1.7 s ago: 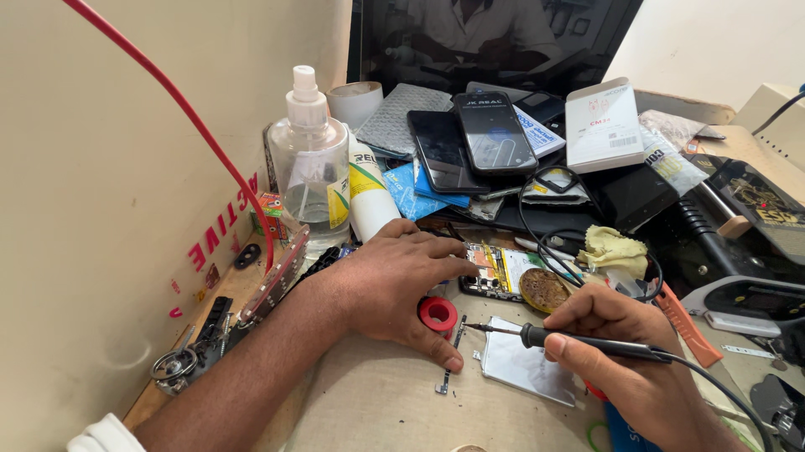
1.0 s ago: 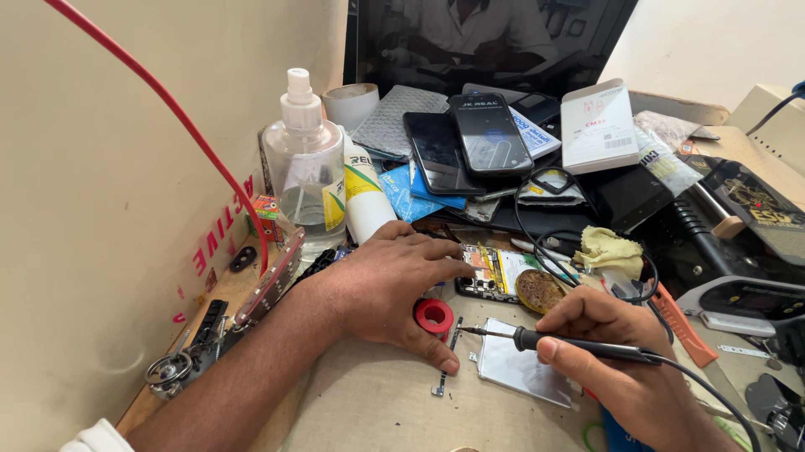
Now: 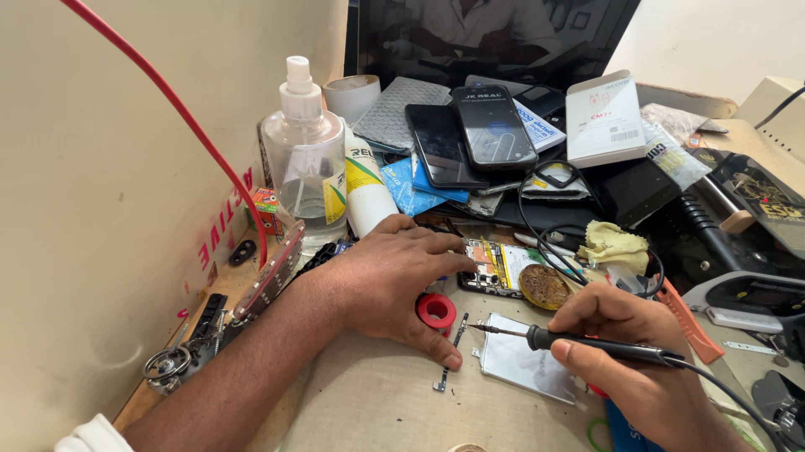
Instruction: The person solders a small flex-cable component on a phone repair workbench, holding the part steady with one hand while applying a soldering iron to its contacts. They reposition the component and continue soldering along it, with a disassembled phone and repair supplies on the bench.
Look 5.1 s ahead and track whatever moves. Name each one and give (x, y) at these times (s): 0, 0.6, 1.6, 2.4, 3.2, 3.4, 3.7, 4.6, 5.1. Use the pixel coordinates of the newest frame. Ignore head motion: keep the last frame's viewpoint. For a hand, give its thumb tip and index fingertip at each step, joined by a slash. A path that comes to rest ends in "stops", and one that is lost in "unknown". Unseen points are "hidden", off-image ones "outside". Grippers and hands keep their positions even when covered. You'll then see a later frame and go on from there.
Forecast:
right hand: (561, 352)/(564, 333) (560, 350)/(565, 332) (553, 349)/(558, 331) (555, 354)/(561, 332) (558, 366)/(556, 346) (560, 367)/(559, 347) (562, 365)/(562, 346) (562, 370)/(558, 350) (557, 371)/(552, 352)

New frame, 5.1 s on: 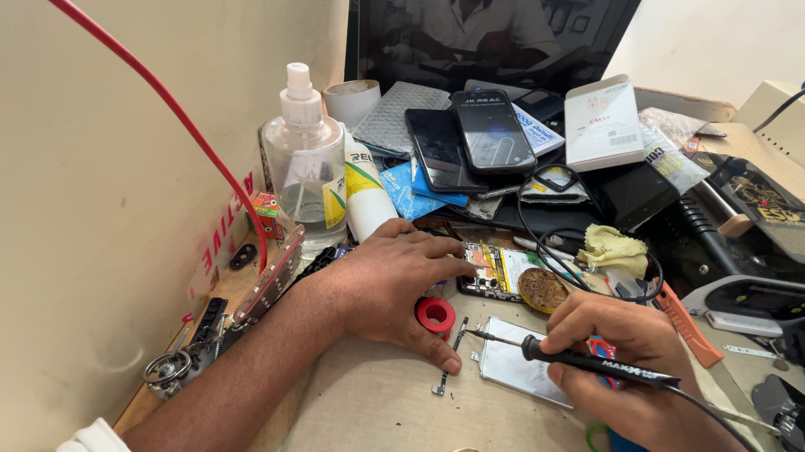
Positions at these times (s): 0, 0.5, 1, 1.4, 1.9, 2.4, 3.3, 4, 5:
black soldering iron: (574, 359) (572, 357) (566, 359) (560, 363) (574, 360) (566, 356) (569, 384) (589, 349) (617, 322)
right hand: (557, 375)/(552, 356) (556, 372)/(551, 356) (551, 373)/(547, 354) (547, 383)/(542, 364) (559, 376)/(553, 361) (551, 372)/(548, 350) (563, 401)/(553, 379) (575, 363)/(577, 337) (576, 311)/(573, 288)

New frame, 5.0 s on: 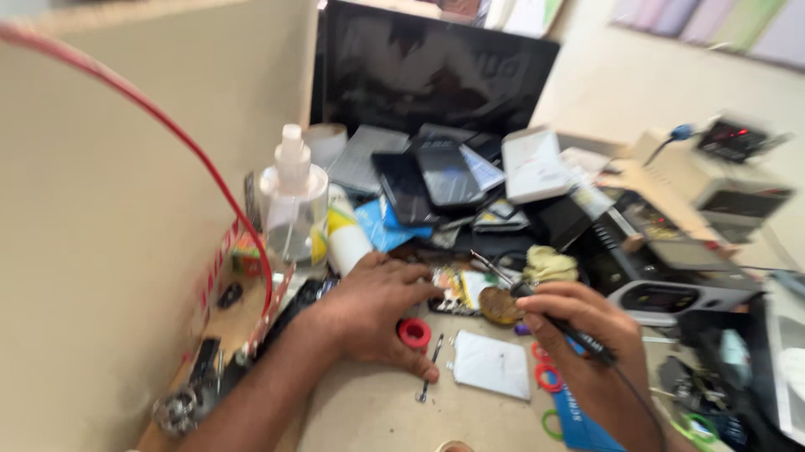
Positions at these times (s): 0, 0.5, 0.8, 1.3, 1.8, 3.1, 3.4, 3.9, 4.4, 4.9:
black soldering iron: (558, 323) (586, 310) (604, 301) (637, 285) (515, 340) (541, 335) (536, 360) (539, 362) (540, 365) (538, 370)

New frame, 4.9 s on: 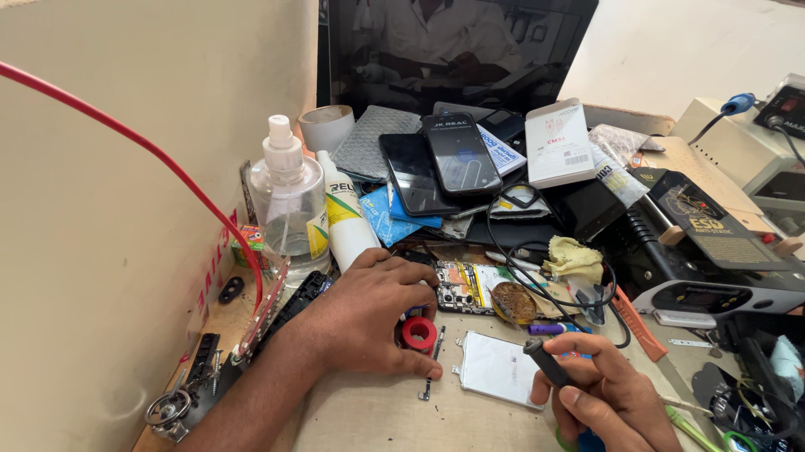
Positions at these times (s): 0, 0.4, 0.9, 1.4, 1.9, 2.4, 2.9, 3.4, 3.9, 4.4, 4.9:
black soldering iron: (553, 370) (553, 370) (554, 370) (555, 371) (555, 371) (552, 369) (549, 369) (554, 368) (571, 365) (569, 373) (571, 377)
red solder wire spool: (419, 334) (419, 334) (419, 334) (419, 334) (419, 334) (407, 312) hidden hidden hidden hidden hidden
left hand: (434, 382)/(421, 322) (439, 366)/(426, 314) (441, 367)/(428, 314) (440, 365)/(429, 313) (441, 368)/(430, 312) (408, 334)/(417, 315) (439, 351)/(413, 335) (440, 332)/(424, 333) (468, 313)/(461, 290) stops
right hand: (575, 399)/(558, 349) (574, 399)/(557, 349) (576, 399)/(558, 349) (577, 398)/(561, 349) (578, 400)/(562, 351) (570, 395)/(550, 341) (572, 397)/(549, 340) (577, 397)/(554, 340) (593, 385)/(573, 338) (575, 387)/(574, 349) (573, 389)/(573, 354)

